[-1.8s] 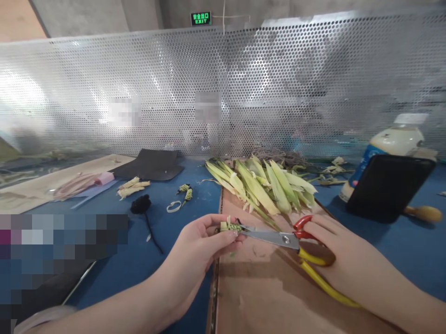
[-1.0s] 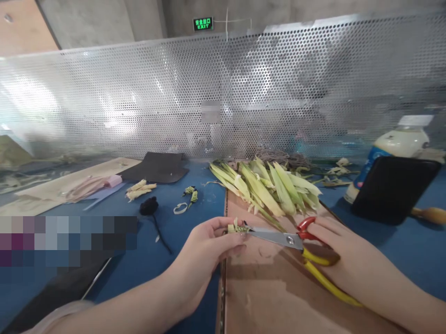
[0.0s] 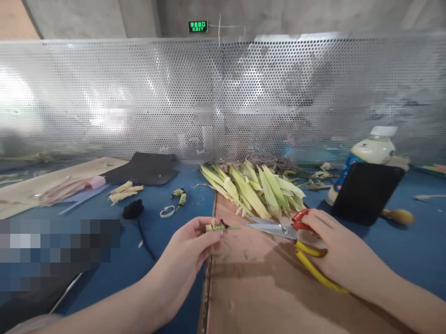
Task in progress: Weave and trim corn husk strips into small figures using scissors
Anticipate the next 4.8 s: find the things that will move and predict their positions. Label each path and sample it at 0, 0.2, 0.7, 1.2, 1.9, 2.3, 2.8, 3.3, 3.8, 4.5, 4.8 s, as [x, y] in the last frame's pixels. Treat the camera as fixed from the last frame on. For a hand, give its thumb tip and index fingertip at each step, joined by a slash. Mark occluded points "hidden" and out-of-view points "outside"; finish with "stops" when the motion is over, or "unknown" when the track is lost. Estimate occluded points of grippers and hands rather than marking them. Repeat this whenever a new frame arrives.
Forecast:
red and yellow handled scissors: [293, 235] [293, 236] [294, 238] [292, 245] [292, 255] [289, 247] [288, 242] [288, 246] stops
small woven corn husk figure: [217, 227] [222, 227] [221, 228] [215, 230] [214, 236] [220, 231] [225, 229] [223, 231] [225, 236] stops
left hand: [223, 230]/[221, 226] [226, 227]/[225, 224] [229, 228]/[226, 225] [226, 224]/[223, 224] [227, 227]/[227, 229] [222, 223]/[225, 216] [221, 221]/[222, 215] [223, 217]/[227, 220] [225, 218]/[228, 226] [224, 219]/[231, 230] [225, 219]/[234, 232]
right hand: [303, 239]/[297, 238] [302, 239]/[296, 233] [300, 244]/[293, 232] [302, 249]/[296, 243] [298, 254]/[298, 250] [296, 249]/[295, 245] [293, 241]/[294, 236] [292, 244]/[294, 239] stops

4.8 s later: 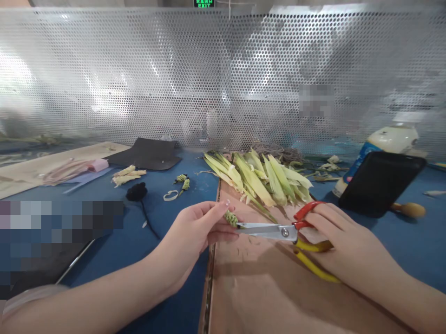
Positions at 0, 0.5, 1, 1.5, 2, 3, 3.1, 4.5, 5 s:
red and yellow handled scissors: [293, 234] [294, 234] [294, 236] [294, 236] [293, 238] [292, 238] [292, 238] [302, 219] [295, 223]
small woven corn husk figure: [231, 219] [233, 219] [234, 221] [234, 221] [234, 223] [235, 224] [236, 224] [231, 216] [226, 211]
left hand: [232, 202]/[240, 215] [233, 201]/[246, 214] [234, 204]/[247, 215] [235, 203]/[245, 213] [236, 207]/[245, 219] [236, 207]/[249, 220] [236, 207]/[248, 219] [229, 204]/[232, 206] [223, 204]/[227, 202]
right hand: [299, 231]/[302, 228] [303, 231]/[303, 231] [299, 233]/[301, 231] [299, 235]/[302, 233] [298, 235]/[299, 227] [298, 237]/[300, 229] [298, 238]/[298, 229] [303, 224]/[308, 219] [300, 225]/[305, 230]

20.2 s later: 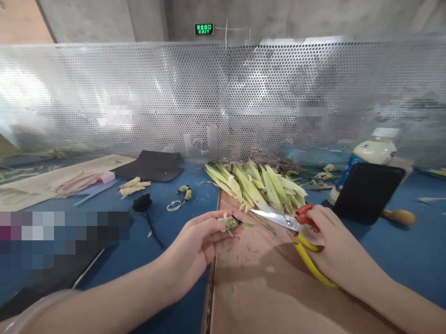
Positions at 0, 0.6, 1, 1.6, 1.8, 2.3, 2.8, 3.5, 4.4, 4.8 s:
red and yellow handled scissors: [295, 225] [296, 228] [291, 235] [290, 234] [290, 234] [290, 236] [292, 240] [289, 242] stops
small woven corn husk figure: [232, 223] [223, 221] [216, 218] [217, 220] [217, 221] [220, 223] [222, 226] [226, 229] stops
left hand: [229, 222]/[234, 215] [228, 224]/[230, 216] [228, 218]/[224, 210] [229, 225]/[223, 214] [229, 224]/[223, 214] [232, 226]/[226, 212] [237, 229]/[233, 220] [238, 235]/[236, 223] [239, 235]/[237, 221] [242, 238]/[240, 221]
right hand: [296, 234]/[299, 224] [297, 235]/[299, 227] [297, 236]/[299, 235] [295, 234]/[297, 235] [296, 234]/[297, 236] [294, 236]/[296, 237] [297, 239]/[298, 238] [295, 241]/[293, 236] [296, 242]/[292, 235] [297, 243]/[293, 239]

